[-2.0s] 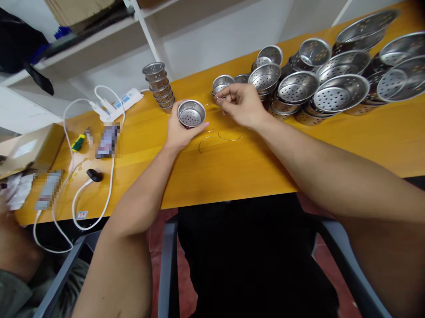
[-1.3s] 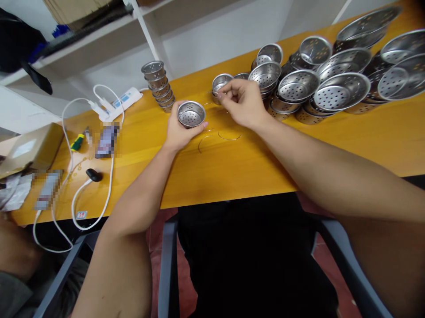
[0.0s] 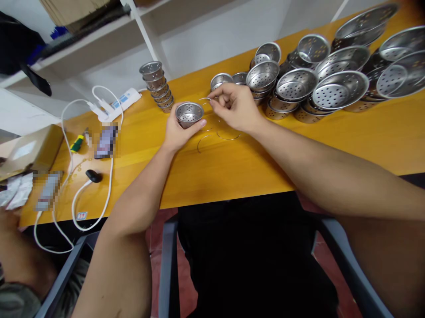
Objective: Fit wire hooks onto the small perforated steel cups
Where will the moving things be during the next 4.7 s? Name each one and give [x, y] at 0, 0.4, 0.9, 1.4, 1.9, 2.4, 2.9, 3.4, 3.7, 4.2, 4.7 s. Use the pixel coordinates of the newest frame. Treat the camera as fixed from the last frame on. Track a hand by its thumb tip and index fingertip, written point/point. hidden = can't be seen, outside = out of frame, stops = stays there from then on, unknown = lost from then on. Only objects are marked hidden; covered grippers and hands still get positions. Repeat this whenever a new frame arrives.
small perforated steel cup: [189, 115] [195, 117] [196, 117] [197, 117] [195, 119] [194, 120] stops
thin curved wire hook: [205, 99] [203, 106] [203, 107] [202, 109] [198, 113] [197, 119] stops
left hand: [203, 128]/[190, 105] [207, 135]/[193, 106] [209, 134]/[195, 108] [211, 135]/[196, 106] [204, 130]/[200, 112] [205, 131]/[201, 115] [210, 134]/[202, 118] [209, 133]/[202, 118] [208, 133]/[202, 118] [208, 133]/[202, 117] [211, 136]/[201, 115]
right hand: [199, 107]/[208, 104] [196, 111]/[204, 110] [197, 111]/[205, 112] [196, 111]/[203, 109] [195, 116]/[202, 114] [193, 123]/[205, 121] [191, 127]/[205, 125] stops

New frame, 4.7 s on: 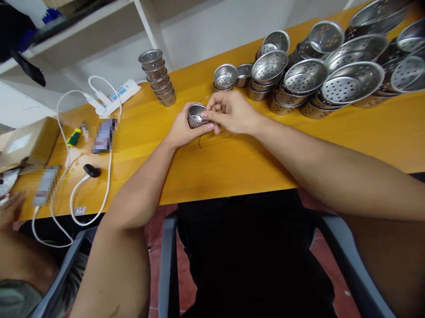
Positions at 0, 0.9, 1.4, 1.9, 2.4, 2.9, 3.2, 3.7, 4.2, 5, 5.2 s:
small perforated steel cup: [197, 116] [196, 114] [196, 111] [193, 109] [197, 109] [226, 103] [227, 102] [241, 91] stops
small perforated steel cup: [151, 59] [151, 59] [151, 59] [151, 59] [151, 59] [151, 59] [151, 59] [151, 59] [151, 59] [147, 63] [142, 58]
left hand: [212, 131]/[203, 109] [211, 130]/[202, 107] [209, 129]/[199, 102] [208, 124]/[193, 98] [205, 129]/[195, 96] [204, 117]/[187, 93] [193, 105]/[177, 93] [170, 104]/[151, 95] [157, 85]/[132, 84] [151, 75]/[139, 58] unknown
right hand: [190, 121]/[208, 116] [188, 120]/[207, 116] [192, 118]/[202, 109] [206, 113]/[196, 110] [202, 126]/[189, 107] [217, 114]/[221, 94] [219, 110]/[216, 98] [210, 115]/[209, 110] [206, 117]/[207, 115] [210, 82]/[210, 84] [211, 81]/[212, 89]

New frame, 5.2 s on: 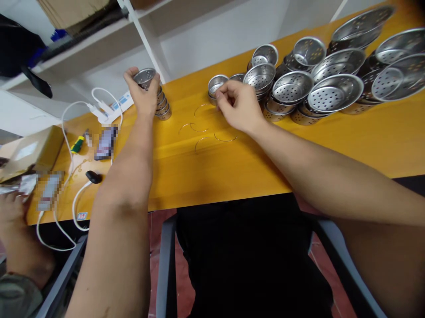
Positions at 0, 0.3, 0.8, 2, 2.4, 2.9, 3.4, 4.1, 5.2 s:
small perforated steel cup: [140, 73] [130, 67] [178, 118] [186, 124] [188, 124] [188, 125] [176, 116] [180, 116] [194, 122]
thin curved wire hook: hidden hidden [218, 136] [203, 135] [202, 134] [199, 131] [205, 106] [205, 107] [201, 111]
right hand: [205, 93]/[207, 99] [207, 97]/[208, 104] [227, 141]/[225, 140] [211, 135]/[209, 139] [209, 140]/[208, 139] [206, 140]/[200, 138] [208, 110]/[204, 108] [204, 109]/[204, 107] [194, 116]/[202, 114]

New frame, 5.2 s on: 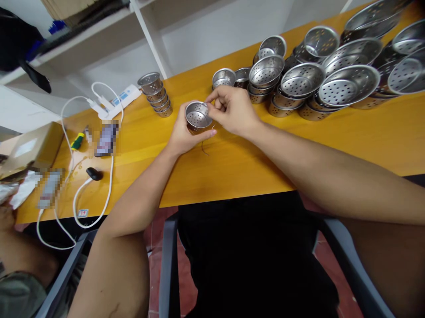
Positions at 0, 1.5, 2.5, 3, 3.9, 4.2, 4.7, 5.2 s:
thin curved wire hook: [205, 106] [199, 117] stops
left hand: [210, 138]/[195, 100] [207, 135]/[199, 108] [207, 135]/[200, 107] [205, 134]/[194, 101] [206, 134]/[195, 104] [206, 134]/[197, 106] [207, 132]/[198, 104] [205, 131]/[195, 101]
right hand: [197, 111]/[206, 109] [194, 123]/[207, 116] [189, 128]/[205, 119] [190, 128]/[204, 120] [197, 124]/[199, 124] [198, 122]/[202, 124] [197, 125]/[203, 122] [200, 126]/[202, 123]

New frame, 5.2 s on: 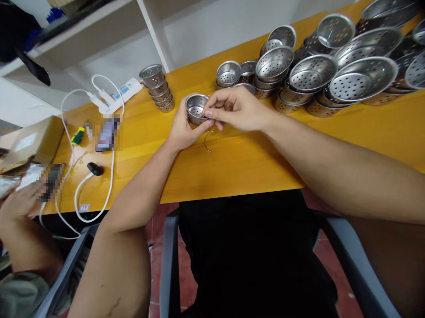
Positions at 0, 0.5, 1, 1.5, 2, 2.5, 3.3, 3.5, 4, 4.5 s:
small perforated steel cup: [197, 108] [195, 105] [194, 104] [195, 107] [211, 97] [215, 98] stops
small perforated steel cup: [151, 75] [151, 75] [151, 75] [151, 75] [151, 75] [151, 75] [151, 75] [151, 75] [155, 78] [159, 80]
left hand: [208, 127]/[198, 95] [205, 124]/[193, 92] [203, 124]/[189, 90] [205, 125]/[194, 93] [206, 124]/[194, 100] [204, 125]/[199, 108] [168, 94]/[141, 79] [172, 108]/[148, 90] unknown
right hand: [203, 120]/[205, 117] [199, 119]/[200, 112] [202, 120]/[198, 114] [201, 121]/[197, 116] [211, 103]/[211, 107] [220, 103]/[218, 106] [205, 106]/[206, 109] [207, 109]/[201, 106] [195, 127]/[195, 112] [196, 123]/[197, 112]

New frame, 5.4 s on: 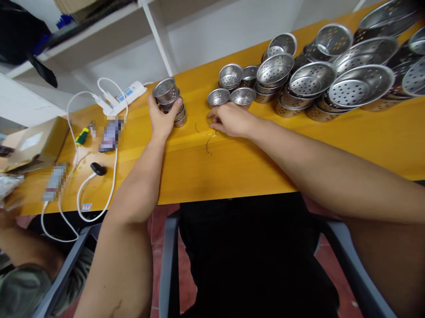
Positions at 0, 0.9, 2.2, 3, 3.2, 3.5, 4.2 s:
thin curved wire hook: [207, 119] [215, 128] [222, 131] [214, 131] [217, 129] stops
right hand: [212, 126]/[208, 124] [228, 138]/[229, 136] [235, 141]/[229, 135] [226, 142]/[223, 142] [230, 142]/[230, 145] [231, 145]/[228, 141] [231, 132]/[228, 137]

